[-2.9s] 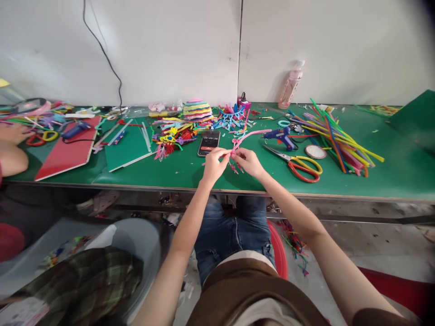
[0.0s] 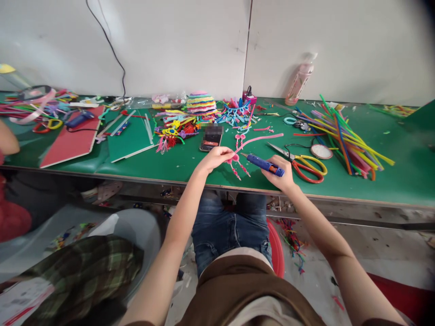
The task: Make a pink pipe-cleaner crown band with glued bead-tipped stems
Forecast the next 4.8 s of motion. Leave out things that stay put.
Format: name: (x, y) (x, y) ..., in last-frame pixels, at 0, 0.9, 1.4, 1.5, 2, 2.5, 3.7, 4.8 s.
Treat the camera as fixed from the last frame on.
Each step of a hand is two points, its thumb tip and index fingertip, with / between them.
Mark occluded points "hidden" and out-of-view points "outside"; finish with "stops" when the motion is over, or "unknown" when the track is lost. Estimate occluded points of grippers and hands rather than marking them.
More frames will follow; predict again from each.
pink pipe-cleaner crown band: (235, 156) (237, 156) (236, 156) (233, 154) (222, 148) (222, 148) (227, 146) (234, 150)
blue hot glue gun: (266, 166) (265, 164) (281, 147) (293, 131) stops
left hand: (237, 154)/(237, 158) (239, 155)/(240, 159) (238, 155)/(239, 158) (235, 154)/(236, 157) (224, 146)/(225, 148) (225, 147)/(224, 149) (230, 144)/(230, 147) (236, 148)/(233, 151)
right hand: (262, 169)/(265, 169) (262, 168)/(267, 168) (274, 149)/(278, 149) (282, 136)/(288, 136) (300, 122)/(302, 123) (242, 141)/(243, 140) (239, 141)/(240, 139) (237, 145)/(244, 142)

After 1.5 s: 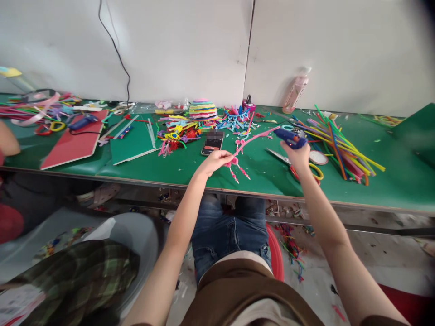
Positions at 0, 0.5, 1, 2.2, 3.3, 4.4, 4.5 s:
pink pipe-cleaner crown band: (233, 158) (222, 152) (222, 152) (228, 151) (234, 154) stops
left hand: (235, 158)/(236, 161) (225, 151)/(226, 153) (226, 151)/(225, 153) (231, 149)/(231, 152) (236, 152)/(234, 155) (235, 157)/(236, 145) (235, 156)/(237, 145)
right hand: (280, 142)/(285, 142) (296, 130)/(298, 130) (241, 146)/(242, 145) (240, 146)/(240, 144) (238, 150)/(244, 147) stops

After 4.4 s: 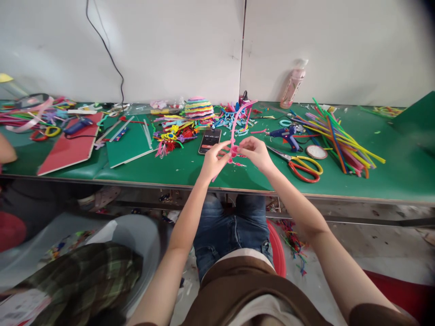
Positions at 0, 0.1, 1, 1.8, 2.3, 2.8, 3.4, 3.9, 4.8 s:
pink pipe-cleaner crown band: (232, 150) (232, 150) (230, 155) (228, 157) (228, 157) (230, 159) (230, 164) stops
blue hot glue gun: (286, 133) (286, 133) (286, 133) (286, 133) (286, 133) (286, 133) (286, 133) (286, 131) (255, 153)
pink looped bead-tipped stem: (238, 150) (238, 150) (236, 154) (234, 157) (234, 157) (235, 161) (238, 167) stops
left hand: (233, 154)/(234, 143) (233, 154)/(234, 143) (229, 157)/(234, 149) (226, 158)/(230, 150) (227, 158)/(230, 151) (228, 160)/(231, 152) (228, 156)/(226, 160) (233, 152)/(232, 153) (233, 153)/(231, 152)
right hand: (234, 149)/(240, 146) (233, 150)/(240, 146) (233, 154)/(239, 149) (230, 156)/(235, 153) (230, 156)/(236, 153) (231, 157)/(236, 153) (289, 141)/(312, 129) (281, 142)/(283, 138) (252, 162)/(254, 159)

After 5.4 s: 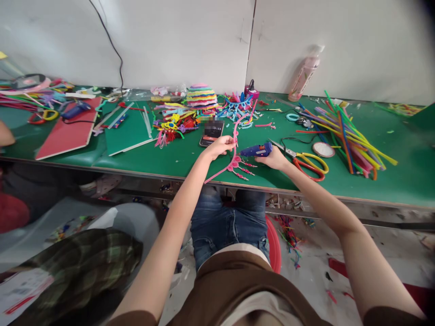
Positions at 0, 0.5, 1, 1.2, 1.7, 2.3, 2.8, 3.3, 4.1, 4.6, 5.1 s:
blue hot glue gun: (258, 150) (260, 149) (260, 148) (261, 149) (261, 151) (258, 152) (265, 141) (284, 128) stops
pink looped bead-tipped stem: hidden hidden hidden hidden hidden hidden hidden hidden (246, 138) (240, 152) (240, 152)
right hand: (256, 159)/(258, 157) (257, 158)/(258, 155) (257, 158)/(257, 156) (258, 158)/(259, 156) (256, 160)/(260, 158) (254, 160)/(259, 159) (260, 147)/(263, 145) (281, 132)/(293, 122) (244, 137)/(241, 136) (240, 152)/(240, 151) (239, 152)/(238, 151)

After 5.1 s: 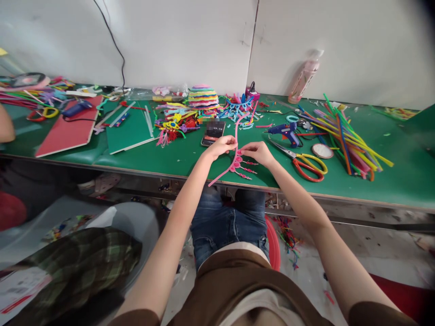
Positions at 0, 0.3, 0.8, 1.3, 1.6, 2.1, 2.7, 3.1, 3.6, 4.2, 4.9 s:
pink looped bead-tipped stem: (241, 152) (241, 152) (241, 152) (241, 152) (242, 153) (246, 155) (251, 156) (248, 154) (246, 153) (246, 153) (250, 154)
left hand: (238, 147)/(235, 146) (239, 147)/(235, 146) (239, 147)/(235, 146) (239, 147)/(235, 146) (239, 147)/(235, 146) (240, 147)/(235, 146) (241, 142)/(243, 142) (236, 151)/(236, 155) (243, 149)/(243, 152) (244, 147)/(242, 135) (222, 167)/(220, 165)
right hand: (240, 152)/(239, 151) (240, 154)/(239, 153) (240, 153)/(240, 151) (239, 153)/(240, 152) (239, 153)/(240, 152) (246, 146)/(245, 148) (263, 142)/(260, 142) (249, 151)/(248, 151) (245, 151)/(247, 153) (245, 149)/(245, 150) (253, 145)/(247, 138)

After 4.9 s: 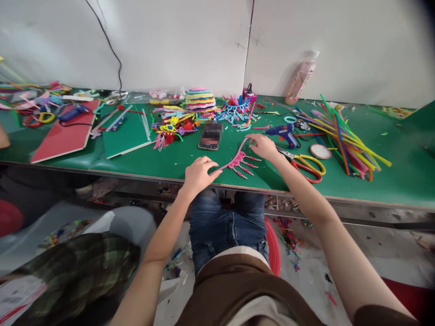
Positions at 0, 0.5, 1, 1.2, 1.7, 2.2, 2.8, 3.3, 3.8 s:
pink looped bead-tipped stem: (246, 163) (246, 170) (245, 173) stops
pink looped bead-tipped stem: (248, 157) (250, 163) (252, 167) (251, 167) (251, 166) (254, 167) stops
left hand: (220, 170)/(218, 168) (211, 165)/(214, 167) (205, 168)/(207, 166) (204, 167)/(208, 170) (213, 170)/(217, 168) (218, 167)/(222, 171) (208, 170)/(209, 169) (207, 165)/(208, 170) (205, 170)/(206, 170)
right hand: (251, 147)/(245, 140) (251, 147)/(245, 150) (256, 153)/(249, 153) (255, 153)/(249, 154) (253, 152)/(246, 153) (249, 157)/(243, 163) (255, 151)/(247, 154) (253, 152)/(247, 155) (306, 174)/(300, 162)

